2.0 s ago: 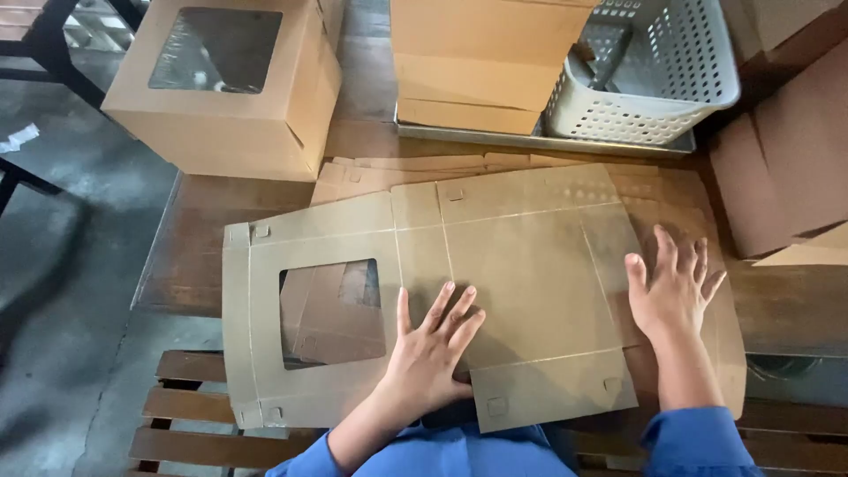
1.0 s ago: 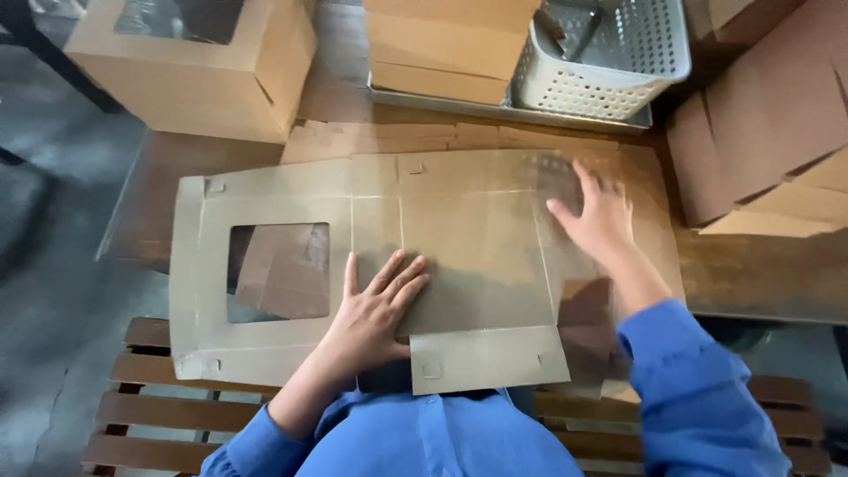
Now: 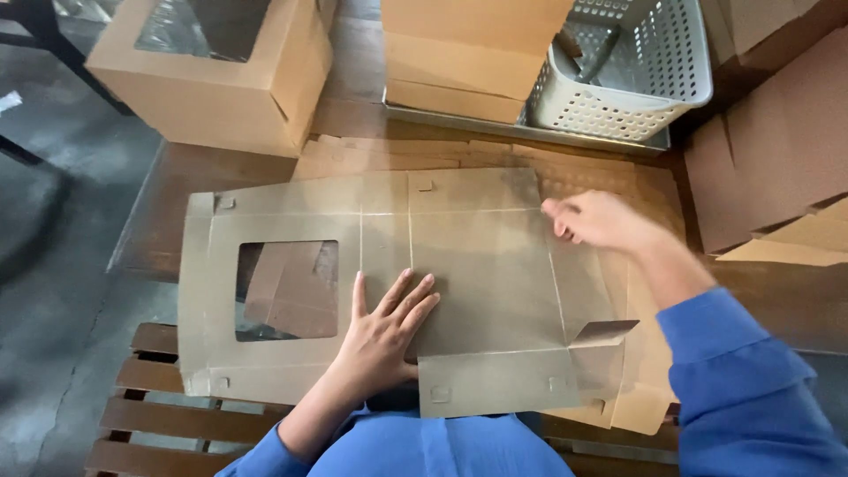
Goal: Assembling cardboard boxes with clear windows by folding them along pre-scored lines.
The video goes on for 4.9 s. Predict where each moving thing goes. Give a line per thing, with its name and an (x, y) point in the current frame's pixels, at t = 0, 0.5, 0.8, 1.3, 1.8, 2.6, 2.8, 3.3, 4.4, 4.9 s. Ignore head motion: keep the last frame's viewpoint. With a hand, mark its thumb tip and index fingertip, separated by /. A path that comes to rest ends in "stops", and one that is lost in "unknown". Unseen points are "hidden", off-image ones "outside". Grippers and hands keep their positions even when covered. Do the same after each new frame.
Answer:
left hand: (426, 375)/(435, 299) (418, 357)/(435, 295) (426, 360)/(435, 295) (429, 363)/(434, 294) (415, 360)/(435, 297) (415, 358)/(436, 295) (417, 357)/(437, 295) (417, 354)/(437, 296) (424, 353)/(439, 295) (432, 356)/(440, 292)
right hand: (549, 205)/(558, 238) (529, 201)/(555, 232) (571, 180)/(587, 215) (537, 184)/(558, 222) (529, 179)/(551, 206) (538, 171)/(553, 188) (559, 165)/(576, 184) (562, 285)/(580, 226) (573, 251)/(588, 210) (564, 227)/(566, 167)

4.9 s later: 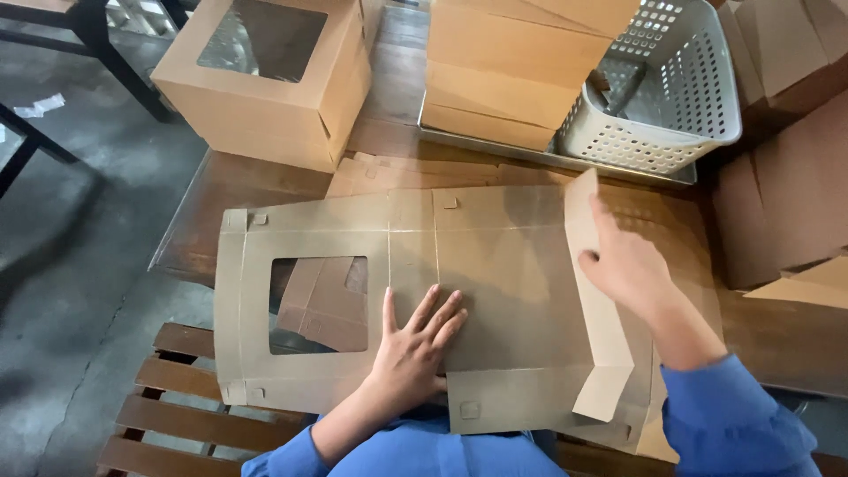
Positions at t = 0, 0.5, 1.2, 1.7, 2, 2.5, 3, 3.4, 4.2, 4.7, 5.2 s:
left hand: (452, 375)/(465, 312) (453, 370)/(465, 311) (466, 370)/(465, 312) (459, 370)/(464, 312) (475, 373)/(463, 313) (468, 374)/(466, 311) (471, 371)/(472, 309) (460, 374)/(475, 307) (467, 370)/(473, 306) (460, 370)/(474, 306) (472, 376)/(472, 308)
right hand: (591, 255)/(595, 197) (627, 363)/(584, 291) (499, 276)/(513, 223) (501, 303)/(518, 246) (514, 370)/(531, 307) (493, 237)/(507, 195) (513, 375)/(536, 312) (493, 272)/(507, 222) (511, 361)/(547, 303) (493, 255)/(520, 207) (513, 308)/(539, 258)

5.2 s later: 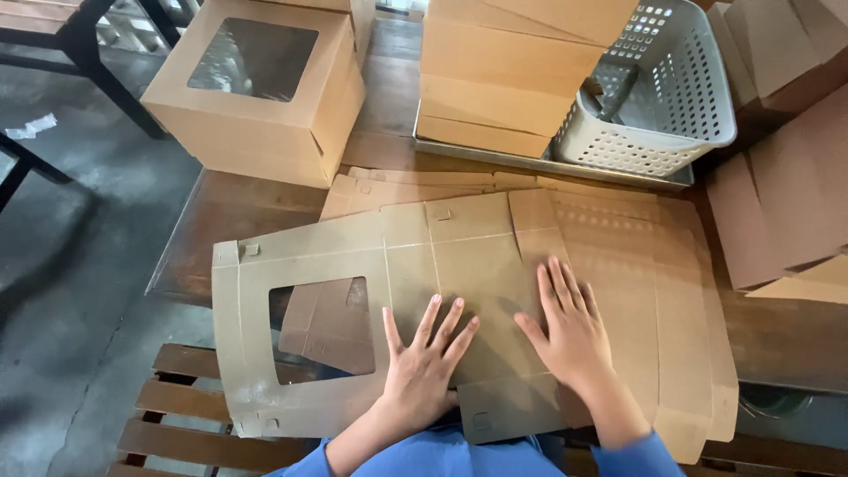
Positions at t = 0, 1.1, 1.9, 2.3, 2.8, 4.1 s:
left hand: (479, 388)/(476, 320) (470, 383)/(478, 321) (460, 383)/(479, 320) (478, 390)/(476, 320) (458, 387)/(474, 320) (463, 385)/(477, 321)
right hand: (518, 317)/(541, 265) (543, 286)/(551, 225) (675, 336)/(715, 318) (607, 300)/(635, 268) (619, 266)/(637, 242) (569, 204)/(598, 180)

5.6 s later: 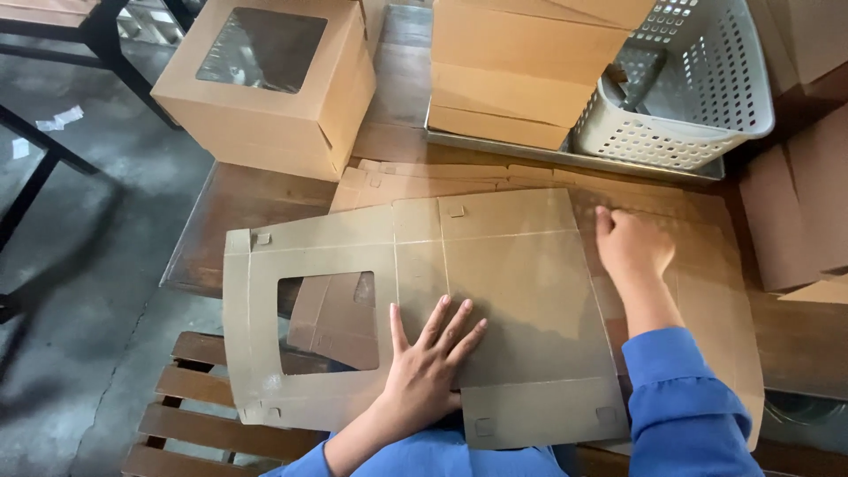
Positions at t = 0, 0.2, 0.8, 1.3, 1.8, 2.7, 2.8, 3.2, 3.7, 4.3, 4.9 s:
right hand: (603, 208)/(609, 236) (599, 208)/(616, 230) (604, 215)/(636, 232) (580, 223)/(609, 237) (605, 213)/(626, 230) (556, 188)/(569, 178) (560, 185)/(570, 173) (646, 170)/(597, 182) (540, 286)/(565, 229) (469, 303)/(501, 230) (436, 303)/(439, 246)

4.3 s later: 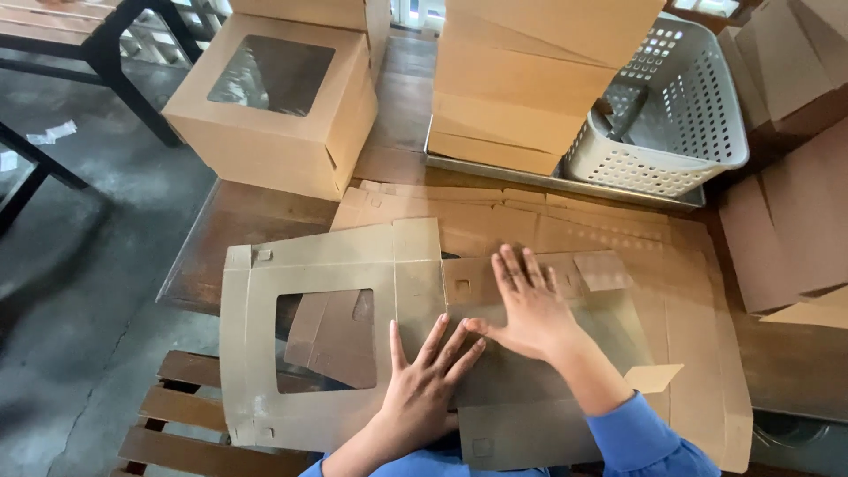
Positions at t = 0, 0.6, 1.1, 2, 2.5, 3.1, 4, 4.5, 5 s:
flat cardboard box blank with window: (439, 334) (438, 335) (450, 333) (461, 314) stops
left hand: (463, 407)/(483, 343) (459, 405)/(478, 345) (478, 415)/(493, 343) (488, 392)/(502, 320) (496, 391)/(507, 314) (497, 384)/(507, 314) (498, 388)/(501, 319) (498, 382)/(510, 311) (492, 390)/(507, 315)
right hand: (466, 322)/(496, 251) (433, 322)/(436, 266) (514, 290)/(550, 246) (492, 272)/(507, 235) (467, 280)/(496, 231) (481, 269)/(494, 229) (457, 278)/(480, 232) (482, 342)/(494, 288) (584, 436)/(586, 382)

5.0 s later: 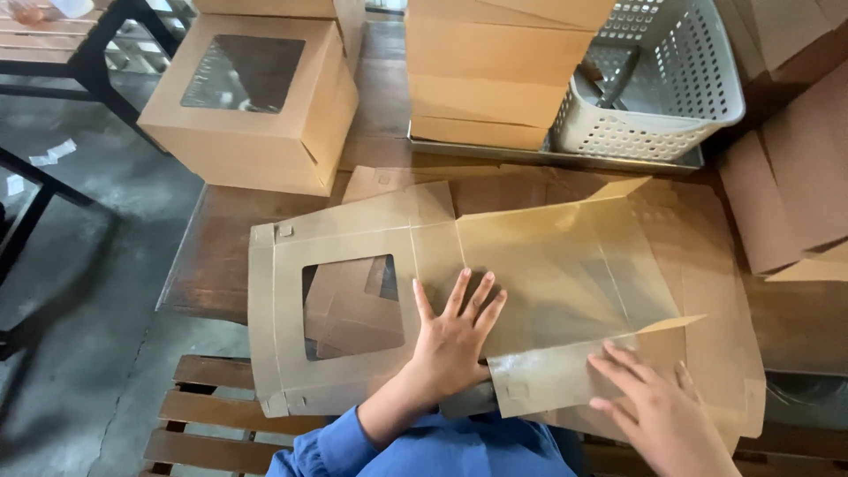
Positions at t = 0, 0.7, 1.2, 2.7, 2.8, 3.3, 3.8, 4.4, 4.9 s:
left hand: (495, 369)/(504, 293) (511, 345)/(484, 276) (493, 331)/(493, 287) (512, 360)/(506, 301) (514, 361)/(506, 301) (518, 359)/(511, 299) (518, 360)/(508, 294) (518, 376)/(497, 282) (517, 375)/(509, 300)
right hand: (589, 407)/(588, 355) (577, 327)/(588, 301) (558, 317)/(582, 272) (522, 406)/(523, 342) (548, 396)/(552, 337) (616, 324)/(644, 277) (556, 312)/(588, 263) (492, 358)/(481, 307) (498, 392)/(482, 357)

